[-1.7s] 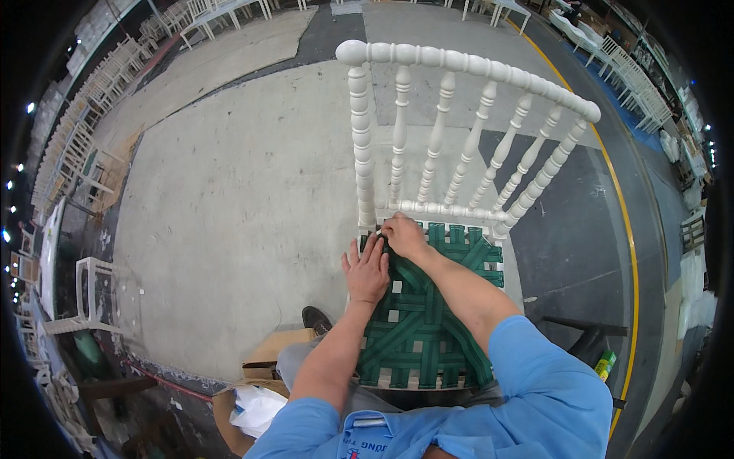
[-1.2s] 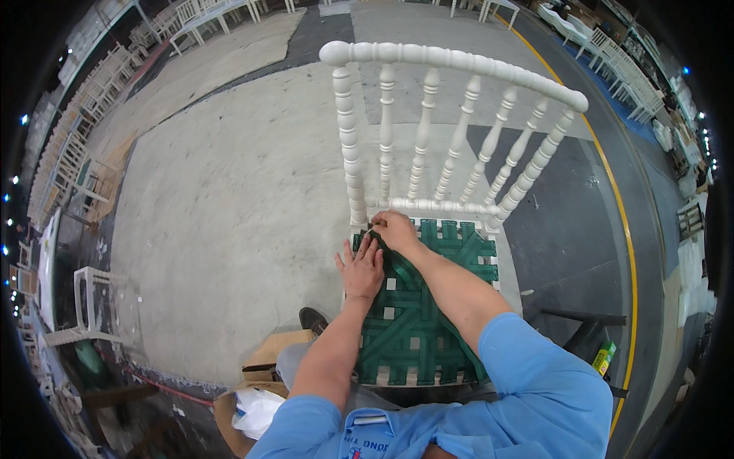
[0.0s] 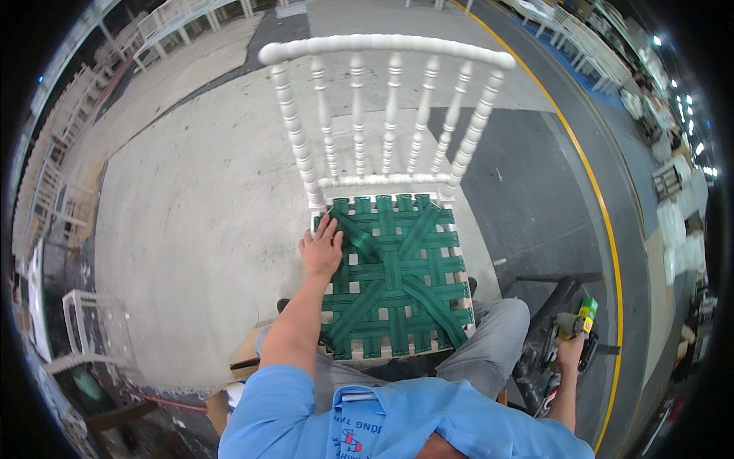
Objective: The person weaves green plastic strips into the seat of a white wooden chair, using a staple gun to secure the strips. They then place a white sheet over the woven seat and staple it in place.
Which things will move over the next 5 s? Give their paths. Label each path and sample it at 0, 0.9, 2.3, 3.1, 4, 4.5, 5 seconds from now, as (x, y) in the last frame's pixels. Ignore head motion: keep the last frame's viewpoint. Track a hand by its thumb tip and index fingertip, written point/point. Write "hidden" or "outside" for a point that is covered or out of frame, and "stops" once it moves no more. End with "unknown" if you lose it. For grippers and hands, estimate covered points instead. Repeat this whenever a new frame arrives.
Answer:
white wooden chair with green woven seat: (388, 229) (388, 229) (388, 229) (388, 229) (382, 200) (406, 225) (406, 225)
long green plastic strap: (419, 293) (406, 287) (401, 285) (418, 296) (418, 296) (418, 296) (429, 312)
yellow pneumatic staple gun: (564, 333) (362, 214) (360, 212) (552, 291) (542, 362) stops
left hand: (340, 232)/(334, 218) (346, 231)/(339, 218) (340, 229)/(340, 231) (326, 218)/(323, 209) (387, 311)/(395, 316) (370, 274)/(370, 276) (435, 319)/(431, 329)
right hand: (556, 335)/(566, 320) (339, 209)/(345, 206) (336, 216)/(345, 211) (550, 270)/(551, 270) (564, 328)/(567, 334) (552, 316)/(552, 309) (433, 274)/(426, 281)

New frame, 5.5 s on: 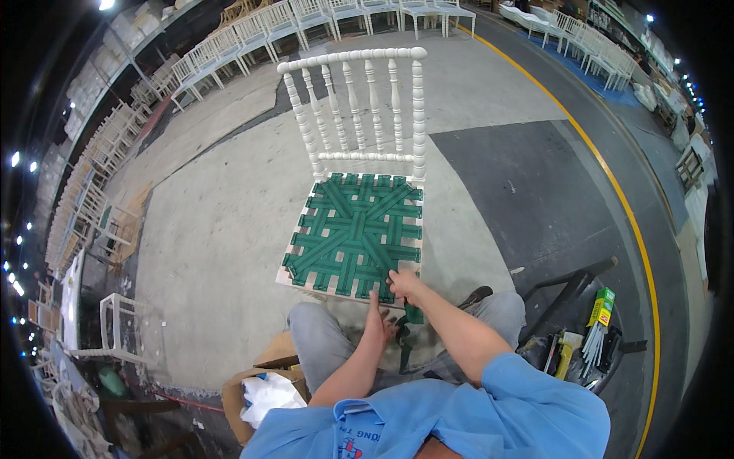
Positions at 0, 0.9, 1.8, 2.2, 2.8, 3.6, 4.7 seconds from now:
long green plastic strap: (390, 273) (388, 291) (381, 287) (379, 289) (383, 280) (395, 283) (392, 277)
yellow pneumatic staple gun: (563, 353) (563, 353) (563, 353) (563, 353) (561, 362) (411, 289) (408, 288)
left hand: (374, 290)/(384, 298) (345, 271)/(357, 280) (402, 308)/(395, 317) (398, 301)/(383, 313) (400, 300)/(386, 310) (406, 304)/(396, 314) (407, 300)/(404, 309)
right hand: (389, 269)/(387, 281) (403, 321)/(402, 334) (393, 318)/(394, 321) (431, 309)/(433, 304) (559, 364)/(567, 354) (388, 282)/(397, 283) (388, 279)/(396, 280)

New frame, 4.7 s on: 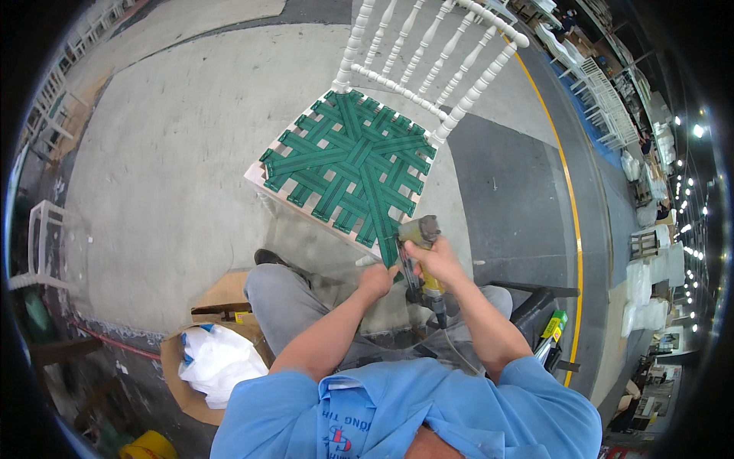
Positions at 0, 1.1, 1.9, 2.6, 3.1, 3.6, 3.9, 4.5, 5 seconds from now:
yellow pneumatic staple gun: (422, 258) (470, 288) (404, 291) (453, 298) (449, 277) (468, 298) (482, 276) (482, 270) (446, 266)
strip of metal staples: hidden hidden (548, 350) (523, 292) (469, 278) hidden hidden hidden hidden
left hand: (399, 267)/(389, 275) (467, 309)/(478, 302) (407, 292)/(414, 276) (467, 311)/(458, 280) (473, 316)/(461, 287) (472, 296)/(477, 295) (465, 312)/(457, 305) (468, 285)/(470, 276) (391, 257)/(376, 260)
right hand: (406, 243)/(410, 246) (488, 251)/(449, 248) (546, 339)/(554, 339) (535, 305)/(539, 307) (477, 305)/(479, 299) (484, 269)/(459, 279) (500, 250)/(477, 259) (499, 260)/(479, 260) (439, 257)/(436, 253)

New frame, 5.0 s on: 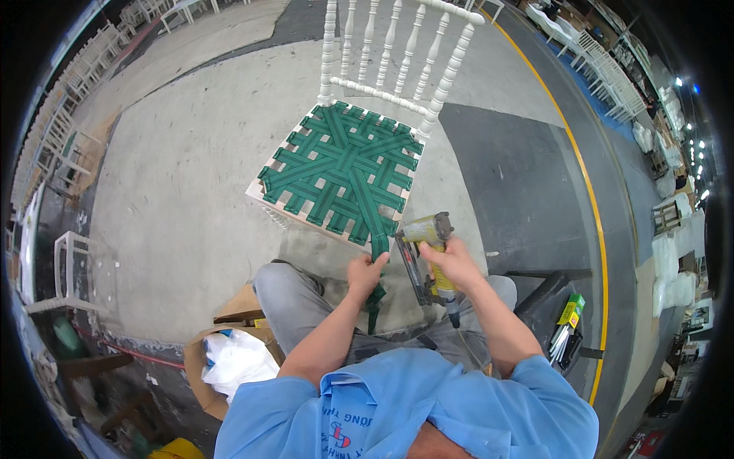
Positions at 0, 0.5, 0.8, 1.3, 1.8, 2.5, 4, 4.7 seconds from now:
long green plastic strap: (378, 239) (382, 245) (383, 243) (377, 246) (368, 235) (365, 237) (361, 260) (366, 264)
yellow pneumatic staple gun: (429, 255) (400, 249) (396, 250) (415, 247) (404, 243) (392, 246) (540, 332) (540, 332)
red-handled scissors: hidden hidden hidden hidden hidden hidden (540, 379) (509, 267)
left hand: (385, 254)/(373, 259) (394, 268)/(395, 269) (395, 269)/(394, 270) (375, 225)/(376, 232) (362, 207)/(367, 211) (361, 208)/(367, 210) (370, 234)/(370, 240) (373, 245)/(378, 250)
right hand: (419, 247)/(419, 244) (385, 241)/(393, 241) (380, 245)/(391, 242) (403, 241)/(409, 239) (390, 242)/(399, 236) (379, 248)/(389, 240) (535, 377)/(545, 382) (492, 269)/(504, 250)

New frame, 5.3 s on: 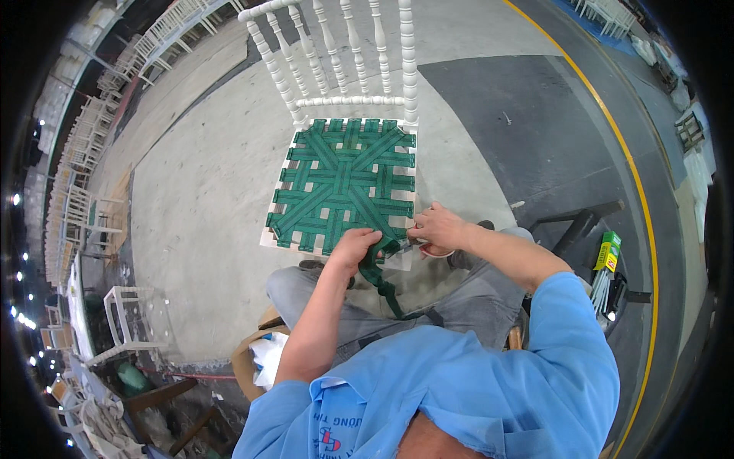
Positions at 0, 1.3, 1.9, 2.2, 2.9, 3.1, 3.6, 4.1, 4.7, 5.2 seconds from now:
white wooden chair with green woven seat: (349, 147) (349, 147) (349, 147) (376, 158) (387, 160) (384, 159) (374, 155) stops
long green plastic strap: (370, 262) (428, 294) (402, 299) stops
red-handled scissors: (422, 244) (586, 344) hidden hidden hidden hidden hidden hidden hidden hidden
white fabric sheet: (270, 358) (270, 358) (270, 358) (284, 375) (273, 376) (263, 382) (186, 396) (180, 400) (172, 193) (201, 168)
left hand: (381, 231)/(384, 236) (431, 304)/(426, 299) (300, 351)/(306, 350) (290, 352)/(293, 352) (274, 380)/(281, 385) (247, 406)/(255, 408) (180, 409)/(188, 420) (148, 452)/(152, 448) (53, 252)/(61, 267) (110, 290)/(113, 299)
right hand: (425, 251)/(413, 237) (588, 344)/(594, 345) (452, 222)/(457, 212) (432, 216)/(431, 217) (476, 209)/(478, 213) (472, 211)/(470, 214) (444, 200)/(441, 188) (206, 304)/(180, 306) outside (279, 24)/(274, 24)

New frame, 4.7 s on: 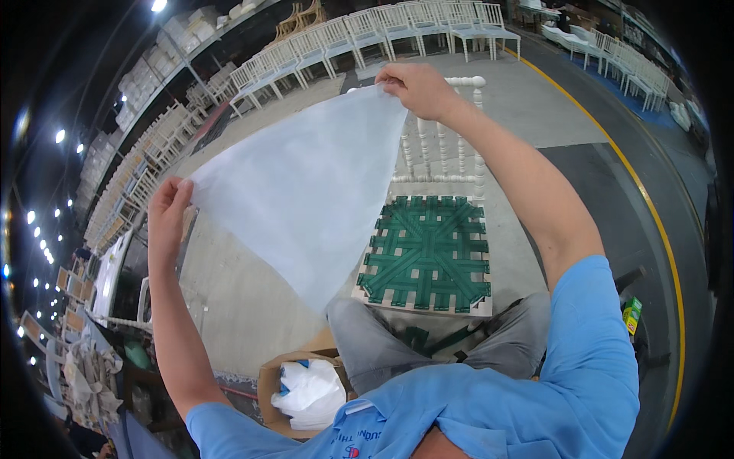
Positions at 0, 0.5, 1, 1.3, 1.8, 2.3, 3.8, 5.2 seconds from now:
yellow pneumatic staple gun: (592, 348) (592, 348) (592, 348) (592, 348) (592, 348) (585, 365) (553, 283) (509, 288)
white fabric sheet: (310, 189) (333, 182) (352, 228) (396, 233) (426, 244) (437, 252) (440, 250) (433, 254)
left hand: (189, 182)/(187, 196) (228, 231)/(224, 239) (391, 309)/(385, 306) (439, 308)/(434, 304) (482, 301)/(478, 296) (448, 276)/(444, 263) (486, 314)/(495, 293) (481, 321)/(493, 303)
right hand: (382, 86)/(380, 82) (390, 110)/(387, 109) (426, 178)/(420, 180) (452, 194)/(447, 194) (517, 251)/(517, 246) (587, 379)/(593, 380) (547, 304)/(553, 288) (512, 310)/(506, 288)

